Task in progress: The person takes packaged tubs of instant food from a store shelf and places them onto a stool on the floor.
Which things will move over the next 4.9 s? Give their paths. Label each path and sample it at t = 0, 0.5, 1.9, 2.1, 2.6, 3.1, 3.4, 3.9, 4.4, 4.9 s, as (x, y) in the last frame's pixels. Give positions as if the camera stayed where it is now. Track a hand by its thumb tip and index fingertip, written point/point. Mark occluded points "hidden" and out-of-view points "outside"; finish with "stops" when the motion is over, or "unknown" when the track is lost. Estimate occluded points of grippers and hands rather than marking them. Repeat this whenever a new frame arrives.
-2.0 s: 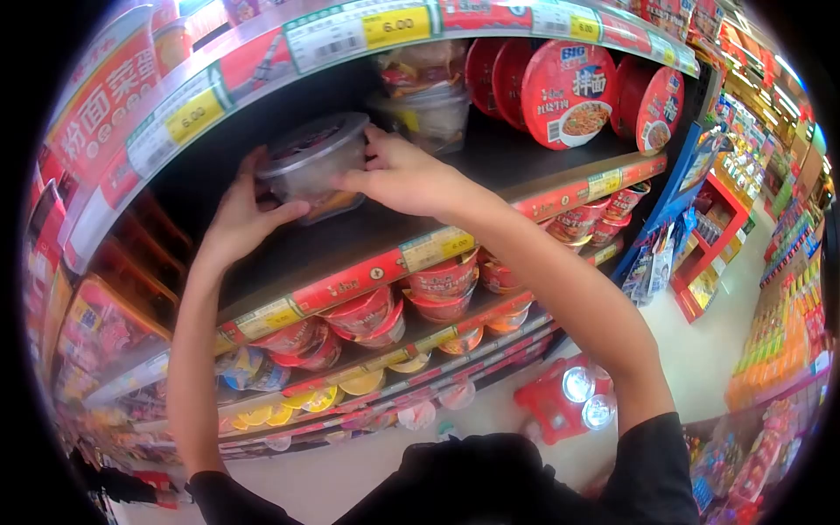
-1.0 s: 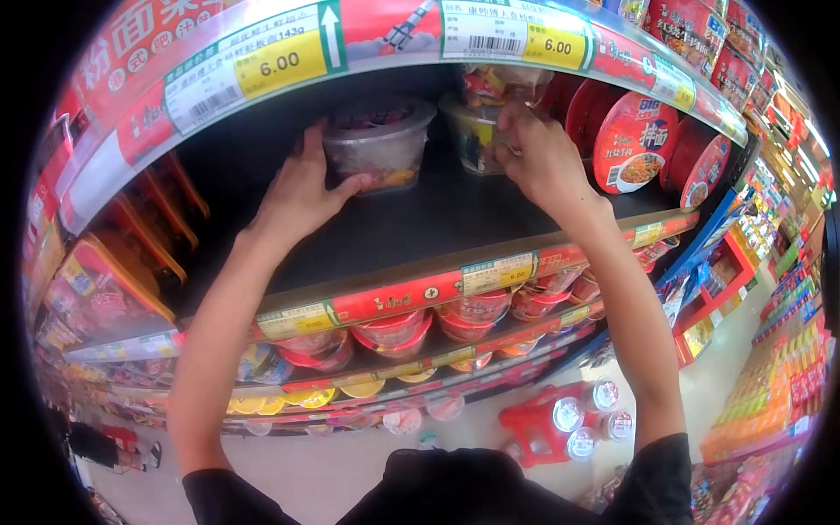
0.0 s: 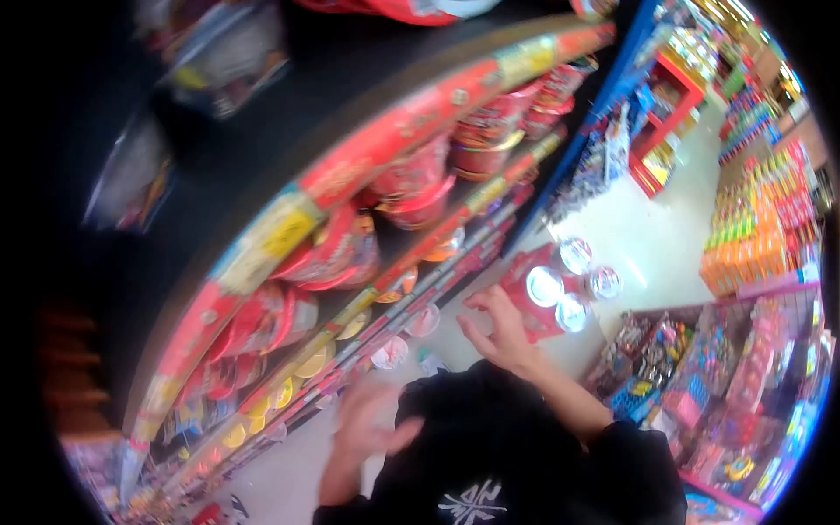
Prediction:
clear plastic noodle tub: (571, 312) (571, 312) (565, 321) (556, 322) (505, 335) (122, 334) (45, 232) (72, 131) (77, 144) (77, 144)
left hand: (416, 414)/(397, 390) (495, 344)/(490, 334) (553, 313)/(543, 321) (536, 321)/(527, 321) (481, 423)/(441, 333) (191, 427)/(88, 348) unknown
right hand: (464, 323)/(470, 304) (538, 351)/(542, 345) (580, 336)/(583, 325) (573, 339)/(582, 322) (515, 364)/(554, 324) (244, 433)/(168, 257) unknown

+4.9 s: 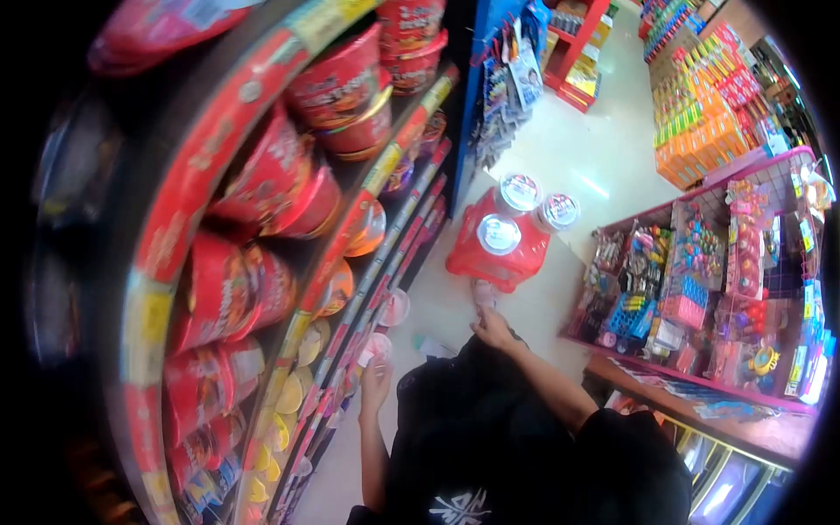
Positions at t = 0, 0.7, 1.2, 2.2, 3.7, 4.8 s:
clear plastic noodle tub: (497, 235) (497, 235) (497, 233) (477, 282) (82, 435) (77, 409)
left hand: (391, 366)/(383, 355) (466, 286)/(460, 283) (477, 245)/(465, 243) (452, 287)/(445, 280) unknown
right hand: (474, 324)/(475, 308) (522, 261)/(524, 255) (519, 241)/(523, 232) (508, 281)/(509, 269) unknown

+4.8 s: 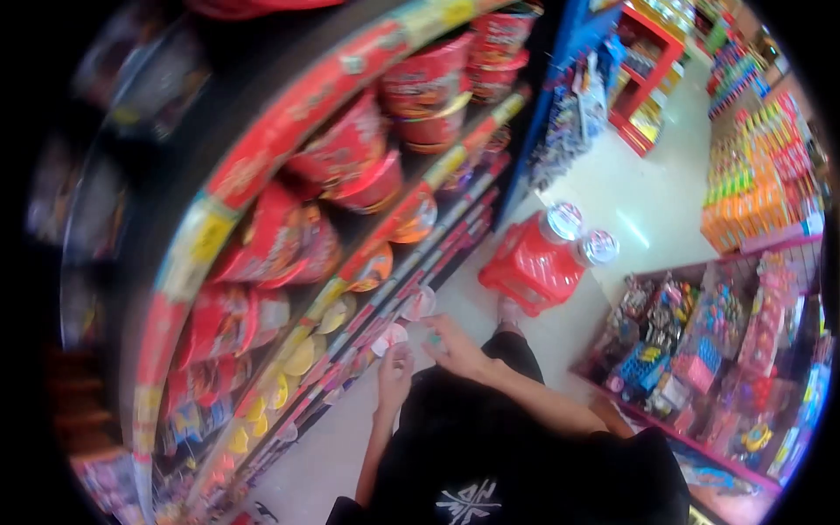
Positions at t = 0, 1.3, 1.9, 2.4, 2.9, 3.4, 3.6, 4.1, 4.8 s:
clear plastic noodle tub: (598, 247) (600, 242) (593, 268) (496, 283) (273, 415) hidden hidden (44, 306) (44, 304)
left hand: (411, 357)/(405, 346) (597, 251)/(582, 246) (583, 278)/(570, 267) (487, 308)/(459, 286) (288, 494)/(212, 431) unknown
right hand: (428, 349)/(424, 323) (614, 243)/(616, 243) (608, 278)/(615, 272) (524, 324)/(538, 265) (339, 437)/(282, 376) unknown

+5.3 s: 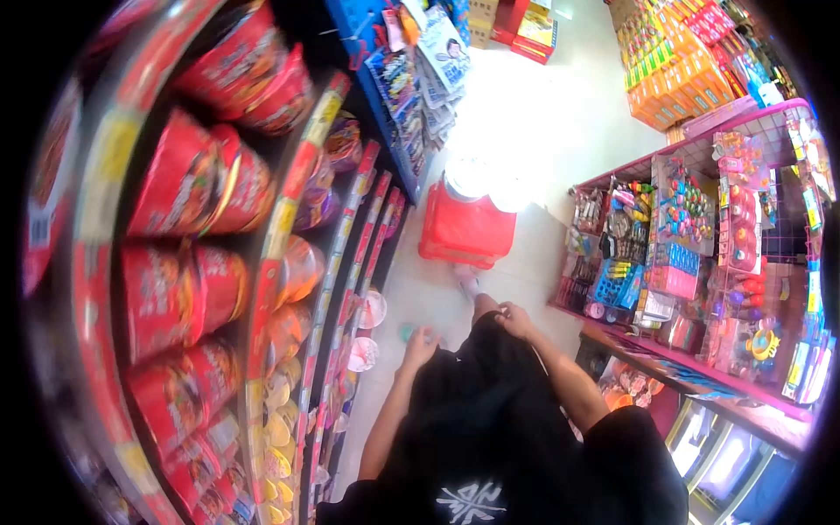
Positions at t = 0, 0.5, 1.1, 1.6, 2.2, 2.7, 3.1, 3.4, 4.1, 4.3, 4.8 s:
clear plastic noodle tub: (511, 193) (513, 180) (508, 201) (490, 253) (429, 283) (267, 445) outside hidden hidden hidden hidden
left hand: (439, 336)/(429, 328) (485, 264)/(479, 261) (500, 214)/(493, 225) (476, 259)/(466, 262) (407, 305)/(396, 294) (273, 487)/(247, 478) unknown
right hand: (496, 318)/(500, 307) (520, 201)/(524, 192) (513, 201)/(512, 186) (499, 253)/(505, 239) (452, 297)/(457, 263) (323, 456)/(300, 473) unknown

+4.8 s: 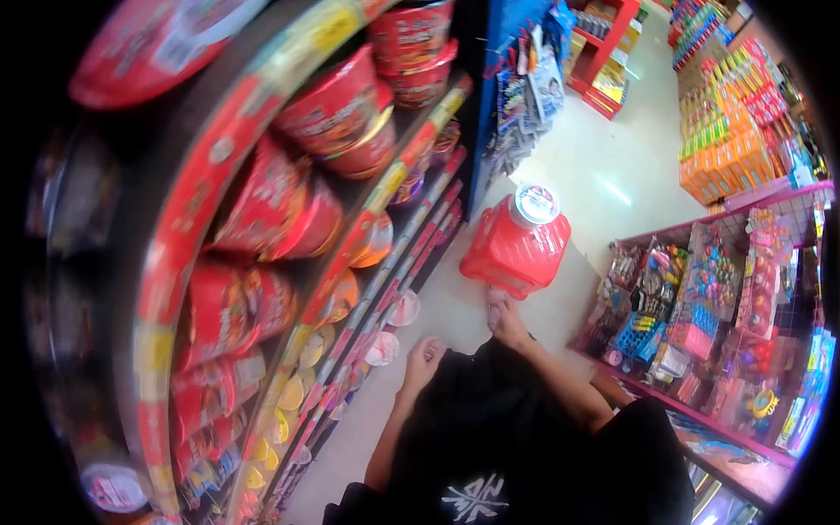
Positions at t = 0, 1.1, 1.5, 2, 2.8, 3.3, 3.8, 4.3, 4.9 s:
clear plastic noodle tub: (535, 205) (535, 204) (533, 229) (478, 276) (76, 416) (78, 391) (76, 394) (78, 416) (78, 416)
left hand: (442, 348)/(437, 340) (527, 202)/(506, 185) (523, 232)/(511, 226) (461, 307)/(453, 304) unknown
right hand: (491, 322)/(493, 300) (556, 214)/(558, 212) (550, 230)/(553, 224) (501, 273)/(494, 244) unknown

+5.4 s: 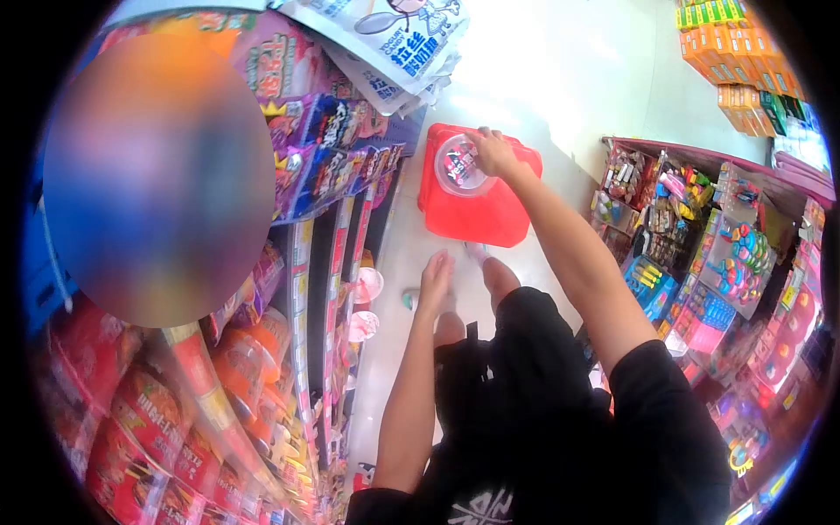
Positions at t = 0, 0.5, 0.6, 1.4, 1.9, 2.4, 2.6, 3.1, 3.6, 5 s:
clear plastic noodle tub: outside outside outside outside outside outside outside outside outside (371, 424)
clear plastic noodle tub: (463, 164) (473, 226) (476, 232) (387, 381) outside hidden hidden hidden hidden hidden
left hand: (447, 258)/(446, 250) (458, 244)/(448, 243) (459, 249)/(450, 249) (365, 400)/(360, 397) outside unknown
right hand: (477, 157)/(466, 131) (494, 218)/(488, 195) (499, 226)/(499, 208) (407, 398)/(409, 378) outside unknown

